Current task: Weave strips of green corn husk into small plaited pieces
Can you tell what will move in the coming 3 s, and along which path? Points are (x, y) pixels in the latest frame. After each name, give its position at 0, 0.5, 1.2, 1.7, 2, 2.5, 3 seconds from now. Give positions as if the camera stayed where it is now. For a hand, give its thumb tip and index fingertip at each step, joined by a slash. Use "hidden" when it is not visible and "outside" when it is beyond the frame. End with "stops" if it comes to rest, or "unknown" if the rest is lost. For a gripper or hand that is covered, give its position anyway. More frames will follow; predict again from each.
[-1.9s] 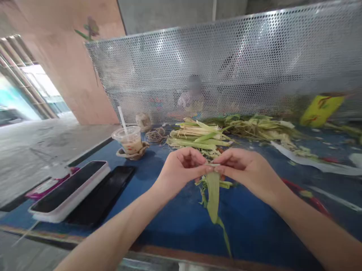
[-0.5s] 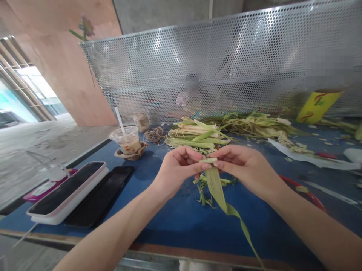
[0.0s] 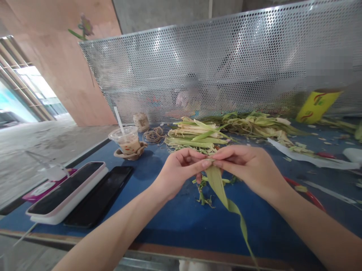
green corn husk strip: (215, 178) (213, 175) (214, 174) (213, 173) (213, 172) (235, 153) (274, 128)
left hand: (212, 163)/(205, 162) (212, 165)/(204, 161) (213, 163)/(206, 158) (212, 165)/(203, 161) (212, 166)/(208, 156) (227, 146)/(239, 138) (262, 130)/(278, 121)
right hand: (213, 163)/(212, 160) (211, 162)/(210, 161) (212, 163)/(213, 163) (211, 164)/(210, 162) (211, 162)/(212, 162) (262, 157)/(260, 156) unknown

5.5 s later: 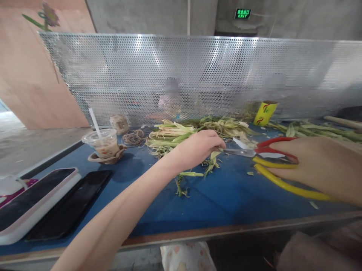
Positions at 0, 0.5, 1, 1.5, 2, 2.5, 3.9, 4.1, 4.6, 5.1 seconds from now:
green corn husk strip: (217, 153) (218, 153) (202, 139) (184, 149) (178, 150) (181, 152) (169, 151) (167, 153) (157, 141) (171, 153)
red and yellow scissors: hidden hidden (254, 174) (230, 168) stops
plaited corn husk piece: (184, 178) (184, 178) (184, 178) (184, 178) (184, 178) (184, 178) (183, 178) (174, 178) (178, 154) (178, 156)
corn husk offcut: hidden (212, 163) (212, 163) (205, 163) (254, 128) hidden hidden hidden hidden hidden
left hand: (218, 147)/(225, 151) (220, 148)/(229, 151) (203, 139)/(204, 137) (185, 151)/(183, 149) (181, 152)/(177, 148) (182, 157)/(176, 138) (168, 154)/(168, 153) (169, 153)/(168, 154) (159, 142)/(158, 144) (171, 154)/(171, 154)

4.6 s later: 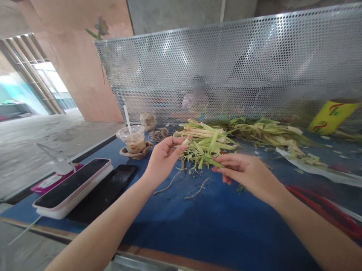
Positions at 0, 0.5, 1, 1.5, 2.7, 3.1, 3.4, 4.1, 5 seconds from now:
green corn husk strip: (186, 142) (200, 158) (200, 156) (204, 162) (207, 162) (206, 163) (208, 164) (209, 169) (210, 177)
plaited corn husk piece: (206, 159) (207, 162) (211, 170) (210, 179) (213, 177) (212, 179) (211, 181) (211, 182) (217, 189)
left hand: (188, 144)/(186, 146) (201, 159)/(199, 159) (202, 159)/(200, 160) (206, 168)/(202, 164) (212, 165)/(205, 165) (209, 166)/(204, 163) (211, 168)/(205, 165) (208, 171)/(208, 170) (211, 182)/(205, 180)
right hand: (218, 169)/(213, 162) (213, 174)/(206, 166) (216, 175)/(207, 167) (216, 183)/(208, 184) (209, 178)/(207, 167) (215, 174)/(211, 167) (214, 176)/(214, 175) (215, 176)/(209, 168) (211, 190)/(204, 170)

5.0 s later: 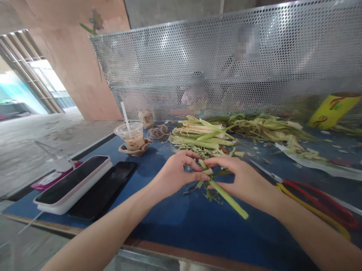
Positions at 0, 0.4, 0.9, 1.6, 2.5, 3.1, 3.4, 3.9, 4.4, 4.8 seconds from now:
plaited corn husk piece: (215, 184) (217, 186) (217, 181) (220, 173) (219, 175) (221, 174) (223, 173) (222, 174) stops
left hand: (209, 177)/(203, 175) (210, 181)/(205, 180) (215, 189)/(210, 188) (215, 168)/(214, 173) (219, 178)/(214, 175) (214, 172)/(215, 171) (214, 177)/(217, 173) (217, 176)/(217, 176) (214, 173)/(213, 181) (223, 180)/(220, 176)
right hand: (209, 185)/(202, 166) (212, 192)/(201, 172) (213, 192)/(216, 182) (215, 168)/(225, 169) (215, 171)/(219, 170) (218, 171)/(224, 168) (220, 169)/(225, 166) (221, 169)/(227, 170) (219, 167)/(225, 171) (220, 169)/(227, 174)

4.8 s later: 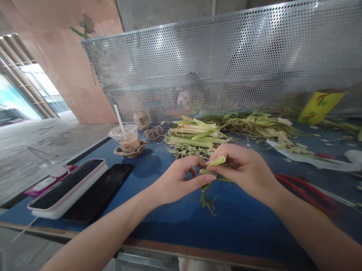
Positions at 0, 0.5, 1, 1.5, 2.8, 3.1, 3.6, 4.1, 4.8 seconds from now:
plaited corn husk piece: (210, 171) (207, 176) (182, 148) (169, 141) (186, 159) (190, 160) (189, 152) (189, 151) (186, 154)
short piece of twine: hidden hidden (187, 187) (181, 191) (187, 155) (190, 156) (189, 154) (188, 154) (185, 160)
left hand: (213, 176)/(211, 173) (211, 183)/(209, 181) (183, 146)/(180, 150) (170, 137)/(165, 141) (187, 159)/(190, 159) (189, 160)/(192, 158) stops
right hand: (209, 166)/(216, 170) (205, 175)/(209, 179) (198, 148)/(198, 138) (190, 184)/(187, 187) (197, 153)/(192, 155) (199, 155)/(195, 157) (200, 154)/(197, 157) (199, 156)/(193, 157) (186, 166)/(181, 171)

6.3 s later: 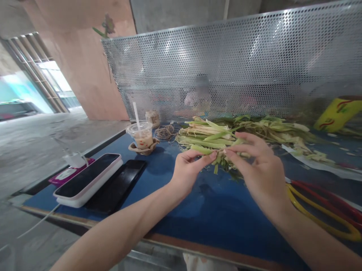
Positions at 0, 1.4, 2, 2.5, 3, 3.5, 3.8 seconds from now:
plaited corn husk piece: (218, 156) (216, 154) (220, 166) (220, 169) (218, 165) stops
short piece of twine: (222, 153) (219, 153) (224, 159) (223, 163) (222, 160) stops
left hand: (217, 155)/(216, 151) (215, 154)/(217, 148) (224, 163)/(226, 160) (224, 165)/(224, 167) (221, 161)/(222, 160) (222, 162)/(218, 171) (221, 162)/(219, 168)
right hand: (225, 150)/(225, 151) (225, 153)/(216, 148) (234, 169)/(224, 174) (228, 166)/(226, 167) (229, 163)/(223, 166) (230, 173)/(219, 169) (225, 168)/(220, 165)

